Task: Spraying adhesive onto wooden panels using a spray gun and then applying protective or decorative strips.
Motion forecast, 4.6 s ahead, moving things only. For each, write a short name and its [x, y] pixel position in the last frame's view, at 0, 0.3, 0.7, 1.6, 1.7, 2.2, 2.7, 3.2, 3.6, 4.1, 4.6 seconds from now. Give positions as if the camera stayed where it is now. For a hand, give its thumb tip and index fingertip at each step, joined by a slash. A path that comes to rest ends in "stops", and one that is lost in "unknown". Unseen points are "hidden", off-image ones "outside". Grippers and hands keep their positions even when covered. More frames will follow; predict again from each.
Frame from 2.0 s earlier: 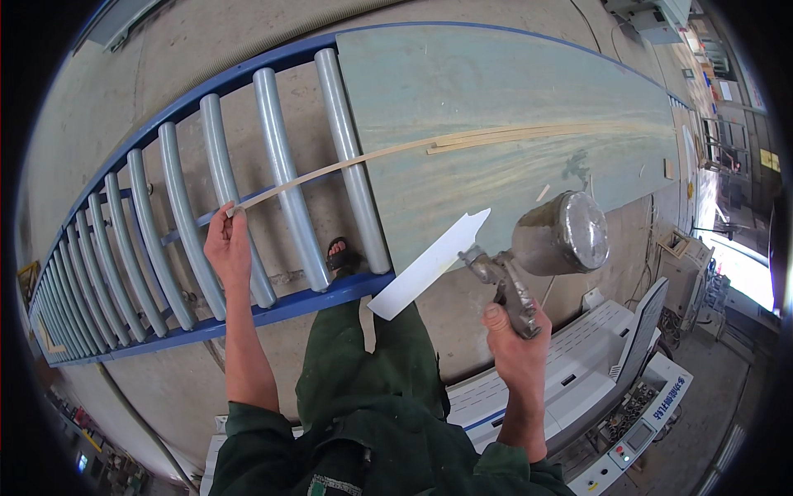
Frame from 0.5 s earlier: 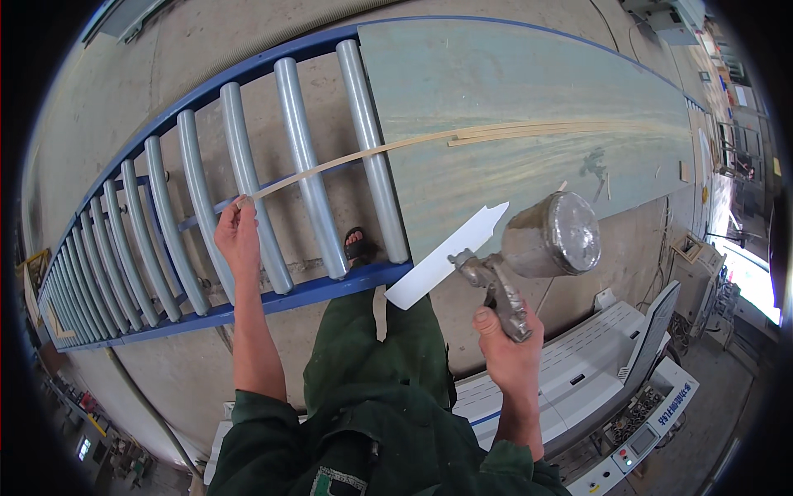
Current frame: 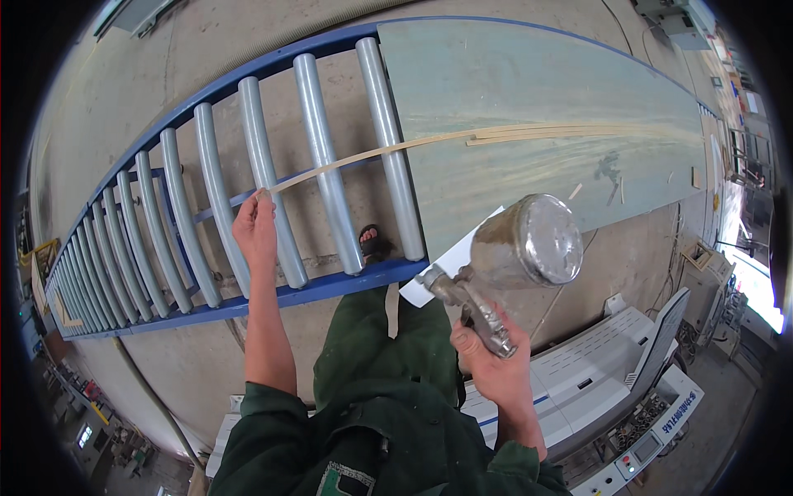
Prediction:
metal spray gun with cup: [502, 263] [539, 257] [573, 255] [613, 264] [613, 269] [504, 262] [448, 264] [476, 256] [423, 245] [512, 248] [460, 239]
long thin wood-coloured edging strip: [452, 135] [452, 135] [463, 134] [463, 136] [458, 137] [435, 140] [432, 139] [433, 136] [426, 137] [420, 138] [416, 137]
left hand: [265, 195]/[266, 189] [265, 195]/[266, 187] [264, 194]/[265, 189] [254, 196]/[262, 197] [261, 195]/[266, 195] [262, 199]/[265, 198] [241, 206]/[244, 206] [263, 193]/[261, 194] stops
right hand: [451, 336]/[462, 299] [491, 307]/[496, 311] [528, 291]/[528, 304] [574, 288]/[568, 299] [567, 293]/[564, 302] [456, 322]/[468, 316] [407, 344]/[417, 300] [435, 324]/[442, 314] [382, 319]/[396, 282] [467, 301]/[473, 311] [415, 308]/[430, 297]

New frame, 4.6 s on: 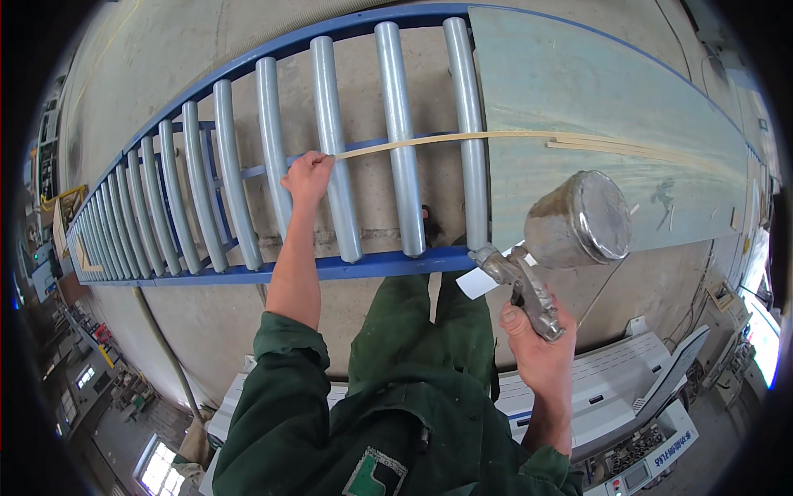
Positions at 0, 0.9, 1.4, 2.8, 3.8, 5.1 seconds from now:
metal spray gun with cup: [555, 246] [539, 236] [612, 262] [688, 303] [683, 264] [669, 293]
long thin wood-coloured edging strip: [523, 134] [529, 136] [533, 137] [652, 163] [740, 216] [634, 174]
left hand: [329, 159]/[326, 160] [310, 169]/[307, 173] [329, 154]/[323, 158] [323, 139]/[322, 147] [294, 107]/[294, 111] [312, 129]/[312, 139]
right hand: [505, 307]/[514, 296] [488, 300]/[498, 270] [571, 299]/[565, 315] [660, 317]/[638, 328] [658, 279]/[645, 297] [633, 317]/[622, 328]

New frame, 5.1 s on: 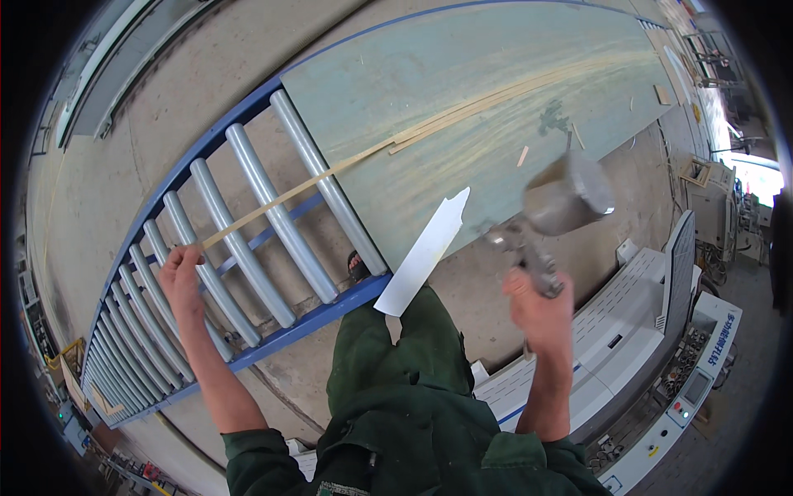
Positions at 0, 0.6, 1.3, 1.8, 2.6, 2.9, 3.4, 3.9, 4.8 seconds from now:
metal spray gun with cup: [549, 217] [531, 283] [685, 287] [742, 263] [748, 270] [747, 246] [748, 228] [750, 193] [744, 148]
long thin wood-coloured edging strip: [378, 148] [465, 158] [465, 158] [465, 158] hidden hidden hidden hidden hidden
thin pale air hose: hidden hidden [635, 374] [693, 253] [733, 197] [730, 175] [727, 159] [727, 163] [720, 131]
left hand: [192, 249]/[198, 255] [183, 252]/[183, 244] [470, 192]/[453, 179] [655, 236]/[649, 234] [713, 134]/[713, 128] [711, 131]/[711, 125] [718, 133]/[717, 127] [703, 130]/[700, 125] [699, 117]/[695, 115]
right hand: [509, 267]/[512, 282] [495, 342]/[492, 319] [673, 301]/[660, 295] [739, 256]/[730, 248] [746, 262]/[741, 260] [744, 239]/[740, 238] [745, 222]/[742, 224] [747, 191]/[746, 192] [742, 148]/[740, 148]

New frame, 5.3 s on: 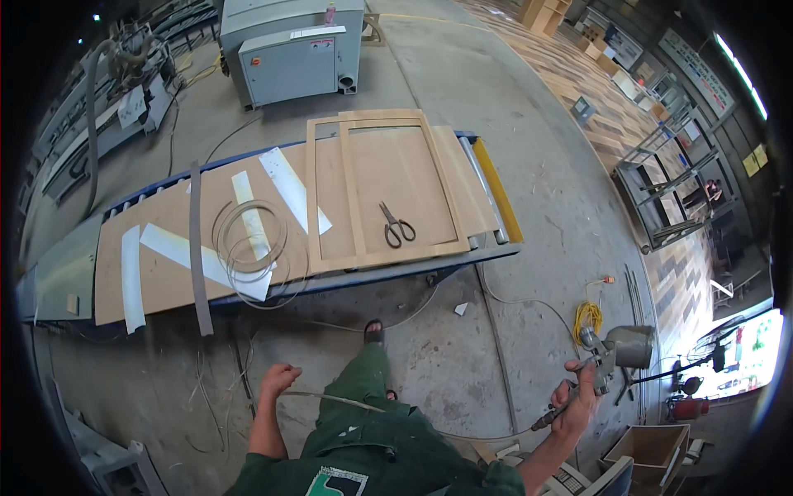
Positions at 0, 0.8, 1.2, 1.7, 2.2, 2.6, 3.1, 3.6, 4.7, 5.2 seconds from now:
metal spray gun with cup: [615, 353] [542, 212] [518, 212] [500, 231] [509, 249] [536, 263] [540, 266] [526, 219] [524, 225] [534, 232]
thin pale air hose: [378, 409] [522, 288] hidden hidden hidden hidden hidden [491, 266] [493, 266] [499, 282]
black scissors: [395, 227] [395, 230] [394, 230] [263, 214] [273, 208] stops
stack of rectangular wooden frames: [384, 190] [384, 190] [384, 190] [384, 190] [384, 190] [391, 181] [397, 179] [405, 176] [429, 176] [431, 195]
left hand: [303, 372]/[299, 376] [399, 231]/[385, 235] [384, 233]/[374, 236] [260, 213]/[254, 211] [411, 193]/[396, 191] [445, 187]/[430, 184] [444, 187]/[429, 184] [449, 185]/[434, 181] [472, 178]/[459, 180] [439, 259]/[431, 244]
right hand: [592, 368]/[580, 369] [535, 222]/[536, 232] [507, 224]/[505, 237] [486, 244]/[480, 257] [499, 258]/[492, 271] [524, 270]/[516, 281] [530, 272]/[524, 284] [514, 225]/[511, 228] [513, 233]/[510, 234] [519, 239]/[521, 245]

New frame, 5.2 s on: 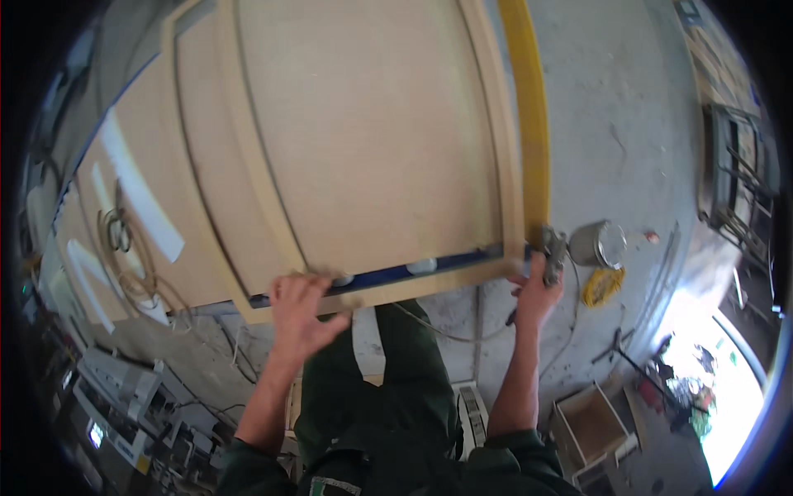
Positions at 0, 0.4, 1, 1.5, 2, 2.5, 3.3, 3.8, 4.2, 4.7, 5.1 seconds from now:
metal spray gun with cup: [576, 250] [571, 246] [571, 237] [571, 235] [565, 230] [566, 235] [526, 214] [539, 214] [539, 215] [557, 228] [559, 233]
stack of rectangular wooden frames: [347, 130] [352, 156] [364, 156] [368, 156] [358, 164] [356, 173] [354, 152] [373, 114] [382, 97] [368, 107] [349, 144]
left hand: [338, 306]/[322, 280] [377, 307]/[379, 283] [382, 305]/[383, 284] [382, 305]/[382, 284] [382, 306]/[382, 285] [358, 314]/[356, 289] [339, 303]/[346, 277] [478, 222]/[493, 220] [472, 220]/[486, 220] [497, 234]/[504, 234] [496, 219]/[507, 221]
right hand: [539, 256]/[541, 255] [529, 253]/[535, 253] [530, 251]/[536, 251] [529, 248]/[533, 255] [527, 245]/[532, 252] [527, 257]/[534, 258] [498, 255]/[522, 233] [500, 253]/[530, 228] [500, 253]/[532, 228] [516, 256]/[533, 236] [520, 257]/[527, 256]

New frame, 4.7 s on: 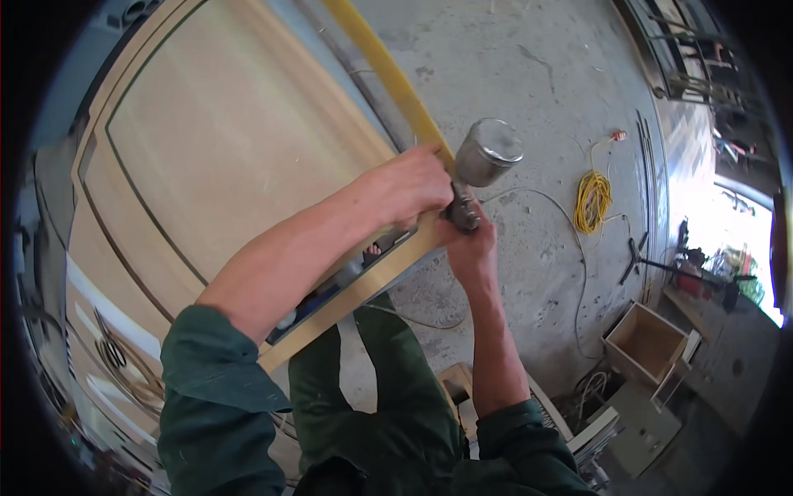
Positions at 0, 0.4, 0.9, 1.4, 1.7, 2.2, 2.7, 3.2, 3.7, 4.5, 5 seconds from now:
metal spray gun with cup: [476, 171] [479, 175] [477, 174] [519, 194] [538, 242] [502, 204] [499, 203] [548, 222] [470, 276] [311, 365] [327, 382]
thin pale air hose: [428, 325] [428, 329] [439, 331] [441, 341] [444, 377] [438, 324] [438, 319] [455, 336] hidden hidden hidden
stack of rectangular wooden frames: [235, 161] [239, 200] [244, 204] [208, 181] [208, 180] [206, 159] [208, 156] [204, 183] stops
long grey-brown strip: hidden hidden hidden [101, 374] [101, 374] [101, 374] [101, 374] [101, 374] [108, 374] [135, 390] [133, 394]
left hand: [409, 211]/[415, 208] [400, 197]/[411, 194] [414, 179]/[422, 181] [347, 208]/[339, 185] [289, 82]/[269, 88] [283, 7]/[244, 23] [274, 9]/[246, 19] [221, 176]/[221, 187] [155, 423]/[163, 427] [178, 404]/[186, 402] [178, 406]/[182, 401]
right hand: [444, 223]/[455, 193] [449, 221]/[458, 217] [453, 220]/[463, 214] [481, 226]/[491, 221] [496, 277]/[504, 265] [463, 237]/[489, 209] [458, 236]/[484, 208] [500, 235]/[508, 235] [404, 332]/[437, 322] [306, 390]/[350, 382] [321, 398]/[337, 376]

